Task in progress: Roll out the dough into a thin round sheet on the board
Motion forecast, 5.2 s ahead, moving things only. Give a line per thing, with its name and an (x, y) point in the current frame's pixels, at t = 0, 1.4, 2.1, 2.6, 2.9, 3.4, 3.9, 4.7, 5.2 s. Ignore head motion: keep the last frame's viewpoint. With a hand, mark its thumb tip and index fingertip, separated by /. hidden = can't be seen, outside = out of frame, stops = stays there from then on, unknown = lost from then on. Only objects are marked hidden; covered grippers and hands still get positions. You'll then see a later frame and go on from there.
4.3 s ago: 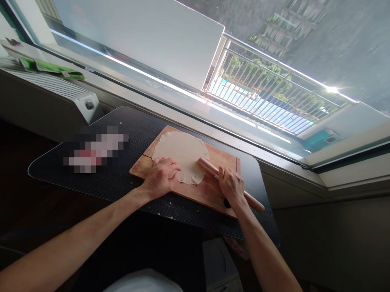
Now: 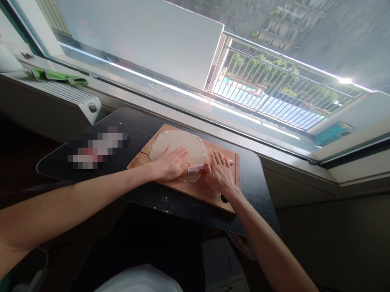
wooden rolling pin: (199, 168) (191, 180) (192, 169) (192, 169) (193, 178) (193, 172) (190, 175) (177, 176) (176, 180)
left hand: (188, 167)/(190, 157) (175, 167)/(182, 157) (180, 156)/(182, 148) (181, 157)/(182, 148) (176, 165)/(179, 154) (178, 163)/(180, 151) (163, 161)/(170, 154) (163, 156)/(169, 146) (163, 165)/(169, 152)
right hand: (206, 163)/(210, 153) (190, 181)/(197, 167) (194, 168)/(201, 158) (193, 170)/(200, 158) (190, 184)/(196, 168) (191, 181)/(196, 165) (199, 182)/(196, 173) (170, 194)/(178, 172) (166, 199)/(173, 174)

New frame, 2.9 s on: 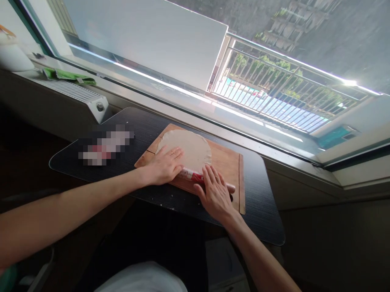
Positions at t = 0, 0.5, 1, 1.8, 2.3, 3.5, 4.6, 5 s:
wooden rolling pin: (197, 178) (197, 172) (195, 174) (182, 175) (181, 179) (192, 158) stops
left hand: (181, 165)/(184, 154) (183, 163)/(185, 151) (169, 160)/(175, 154) (169, 155)/(174, 146) (169, 164)/(174, 152) (160, 162)/(160, 165) stops
right hand: (195, 183)/(201, 167) (196, 180)/(201, 165) (204, 181)/(200, 173) (176, 193)/(183, 171) (172, 198)/(179, 173) (196, 164)/(195, 161) stops

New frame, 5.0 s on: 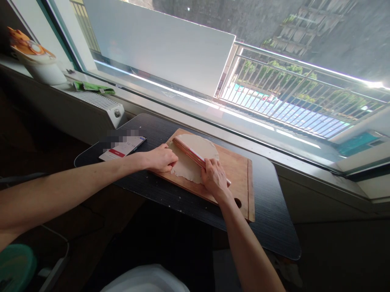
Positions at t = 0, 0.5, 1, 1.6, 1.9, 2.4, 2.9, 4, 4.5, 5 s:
left hand: (171, 166)/(169, 169) (170, 165)/(168, 167) (168, 165)/(166, 170) (170, 167)/(170, 170) (171, 168)/(171, 172) (171, 168)/(169, 170) (165, 169)/(163, 174) (204, 173)/(203, 176) (202, 181)/(201, 182) (199, 181)/(201, 179)
right hand: (204, 167)/(203, 163) (203, 167)/(202, 163) (203, 168)/(202, 162) (203, 168)/(203, 162) (203, 167)/(202, 163) (203, 167)/(203, 163) (203, 168)/(203, 162) (213, 167)/(212, 169) stops

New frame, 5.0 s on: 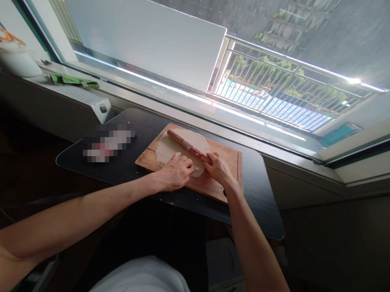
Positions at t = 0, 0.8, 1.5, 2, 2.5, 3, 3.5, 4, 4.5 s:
left hand: (190, 173)/(193, 171) (196, 169)/(193, 174) (187, 156)/(187, 160) (181, 156)/(182, 161) (177, 157)/(177, 158) (175, 158)/(176, 160) (175, 157)/(177, 159) (181, 158)/(181, 161) (180, 157)/(180, 161)
right hand: (204, 159)/(203, 161) (205, 161)/(202, 159) (192, 159)/(189, 158) (184, 158)/(182, 163) (197, 161)/(195, 164) (196, 166)/(196, 172) (201, 175)/(195, 171) (196, 165)/(190, 162) (180, 157)/(178, 160)

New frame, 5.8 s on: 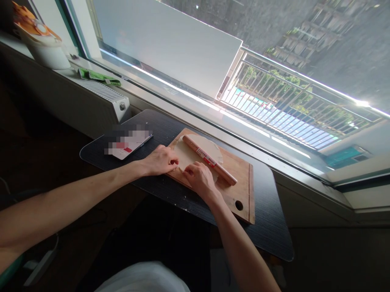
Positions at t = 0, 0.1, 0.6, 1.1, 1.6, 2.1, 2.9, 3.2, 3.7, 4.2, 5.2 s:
left hand: (176, 165)/(177, 166) (179, 166)/(181, 167) (187, 170)/(182, 173) (180, 176)/(185, 174) (178, 167)/(183, 168) (173, 161)/(174, 164) (177, 164)/(175, 167) (176, 162)/(174, 167) (174, 164)/(173, 167) (176, 163)/(174, 168) (184, 166)/(183, 168)
right hand: (184, 172)/(184, 174) (185, 172)/(184, 175) (187, 173)/(188, 179) (200, 182)/(192, 181) (201, 183)/(191, 178) (173, 166)/(175, 167) (181, 167)/(181, 169) (176, 167)/(180, 168) (181, 167)/(181, 167) (180, 169)/(178, 172) (206, 163)/(206, 164)

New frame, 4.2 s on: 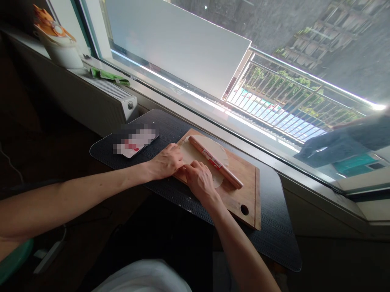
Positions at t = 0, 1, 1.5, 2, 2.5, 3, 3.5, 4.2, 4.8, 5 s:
wooden rolling pin: (214, 161) (217, 162) (205, 161) (242, 187) (249, 200) stops
left hand: (182, 164)/(180, 168) (190, 167)/(188, 169) (196, 180)/(199, 180) stops
right hand: (185, 170)/(183, 172) (212, 164)/(212, 166) (207, 157)/(211, 151) (242, 192)/(241, 189) (218, 164)/(220, 158) (218, 165)/(220, 160) (217, 165)/(219, 157) (215, 163)/(217, 155) (216, 161)/(219, 153) (220, 161)/(224, 154)

